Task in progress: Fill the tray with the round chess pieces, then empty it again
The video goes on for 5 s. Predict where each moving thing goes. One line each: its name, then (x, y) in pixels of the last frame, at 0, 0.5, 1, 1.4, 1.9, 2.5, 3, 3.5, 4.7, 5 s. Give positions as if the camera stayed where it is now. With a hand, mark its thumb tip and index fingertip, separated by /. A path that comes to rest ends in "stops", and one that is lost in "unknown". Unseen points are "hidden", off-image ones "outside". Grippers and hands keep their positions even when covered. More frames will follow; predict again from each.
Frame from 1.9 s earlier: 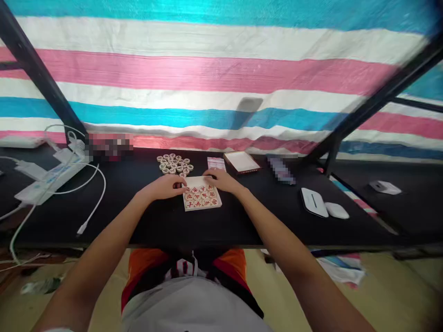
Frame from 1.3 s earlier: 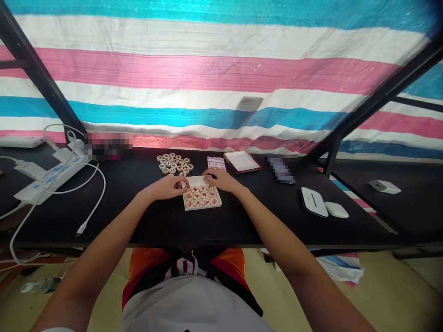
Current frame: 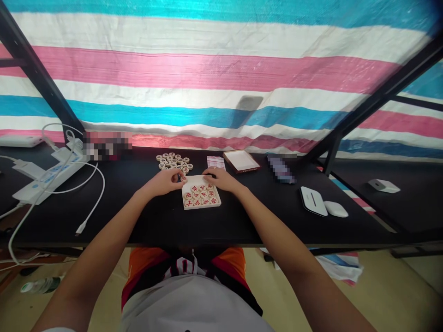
left hand: (185, 183)/(183, 181) (179, 188)/(178, 185) (178, 182)/(177, 182) (178, 183)/(176, 185) (179, 182)/(179, 183) (178, 183)/(179, 184) (181, 181)/(181, 183) (192, 195)/(193, 196) (187, 198)/(190, 194) (190, 196)/(189, 193)

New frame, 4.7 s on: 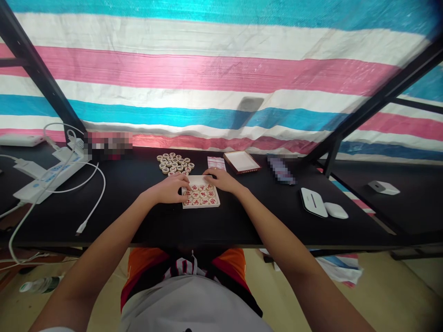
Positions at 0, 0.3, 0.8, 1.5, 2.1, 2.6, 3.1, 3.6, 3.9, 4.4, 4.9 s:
round wooden chess piece with red character: (188, 193) (187, 192) (187, 194) (185, 192) (185, 191) (185, 186) (170, 181) (170, 177) (171, 176) (174, 174) hidden
left hand: (187, 198)/(191, 194) (190, 196)/(189, 193) (189, 196)/(189, 191) (188, 196)/(187, 192) (189, 197)/(187, 193) (187, 190)/(187, 186) (173, 186)/(171, 186) (175, 182)/(174, 181) (173, 179)/(174, 180) (178, 177)/(178, 179) (191, 196)/(188, 192)
right hand: (205, 177)/(201, 177) (206, 177)/(202, 177) (205, 177)/(202, 177) (205, 177)/(202, 177) (205, 177)/(202, 178) (208, 174)/(210, 175) (212, 172)/(217, 178) (207, 176)/(205, 175) stops

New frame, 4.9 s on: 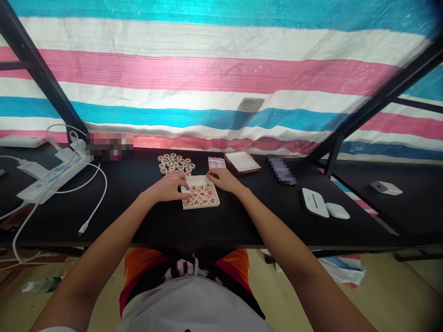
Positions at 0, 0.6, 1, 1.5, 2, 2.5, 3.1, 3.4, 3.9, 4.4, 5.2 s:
round wooden chess piece with red character: (194, 188) (194, 189) (193, 188) (192, 187) (189, 188) (186, 192) (186, 192) (185, 189) (170, 181) (170, 175) (174, 174)
left hand: (191, 196)/(189, 193) (194, 192)/(194, 190) (197, 191)/(193, 189) (196, 191)/(191, 190) (195, 193)/(191, 192) (188, 194)/(190, 193) (191, 198)/(191, 194) (188, 194)/(191, 190) (173, 188)/(170, 184) (174, 179)/(171, 179) (183, 181)/(181, 183)

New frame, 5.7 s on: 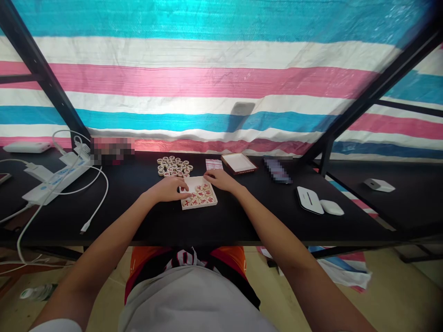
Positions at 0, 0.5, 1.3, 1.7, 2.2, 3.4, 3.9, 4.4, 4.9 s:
round wooden chess piece with red character: (194, 196) (194, 196) (193, 194) (190, 190) (168, 177) (172, 179) (171, 179) (172, 178) hidden
left hand: (191, 196)/(188, 194) (193, 198)/(189, 195) (193, 198)/(196, 194) (192, 194)/(192, 193) (176, 183)/(173, 183) (178, 183)/(174, 183) (177, 183)/(169, 184) (177, 182)/(173, 184) (185, 184)/(185, 186)

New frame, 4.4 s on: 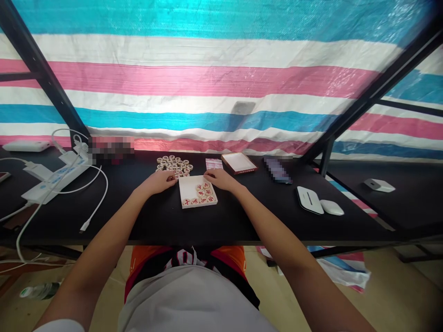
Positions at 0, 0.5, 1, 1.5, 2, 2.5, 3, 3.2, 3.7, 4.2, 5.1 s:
round wooden chess piece with red character: (199, 187) (199, 187) (200, 188) (197, 190) (190, 189) (172, 175) stops
left hand: (177, 181)/(173, 184) (185, 184)/(185, 185) (202, 201)/(206, 196) (199, 194)/(201, 191) (194, 192)/(196, 190) (176, 178)/(177, 175) (175, 186)/(173, 186) (176, 184)/(174, 184) (176, 183)/(172, 184) stops

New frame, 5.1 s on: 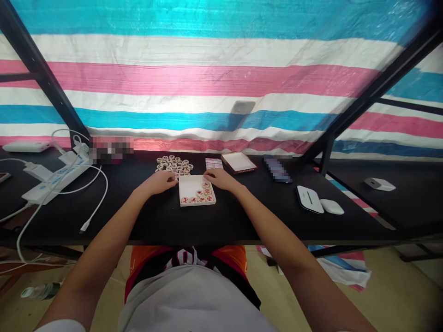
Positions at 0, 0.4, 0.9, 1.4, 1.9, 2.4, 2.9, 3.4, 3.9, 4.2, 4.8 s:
round wooden chess piece with red character: (185, 200) (185, 200) (185, 200) (185, 200) (185, 200) (185, 200) (184, 197) (182, 189) (182, 183) (168, 177) (170, 183)
left hand: (177, 182)/(169, 185) (177, 182)/(170, 185) (177, 181)/(169, 184) (177, 182)/(171, 185) (178, 180)/(173, 184) (186, 194)/(185, 194) (190, 195)/(187, 194) (187, 194)/(186, 191) (186, 186)/(184, 184) (175, 185)/(172, 184) (174, 189)/(173, 185)

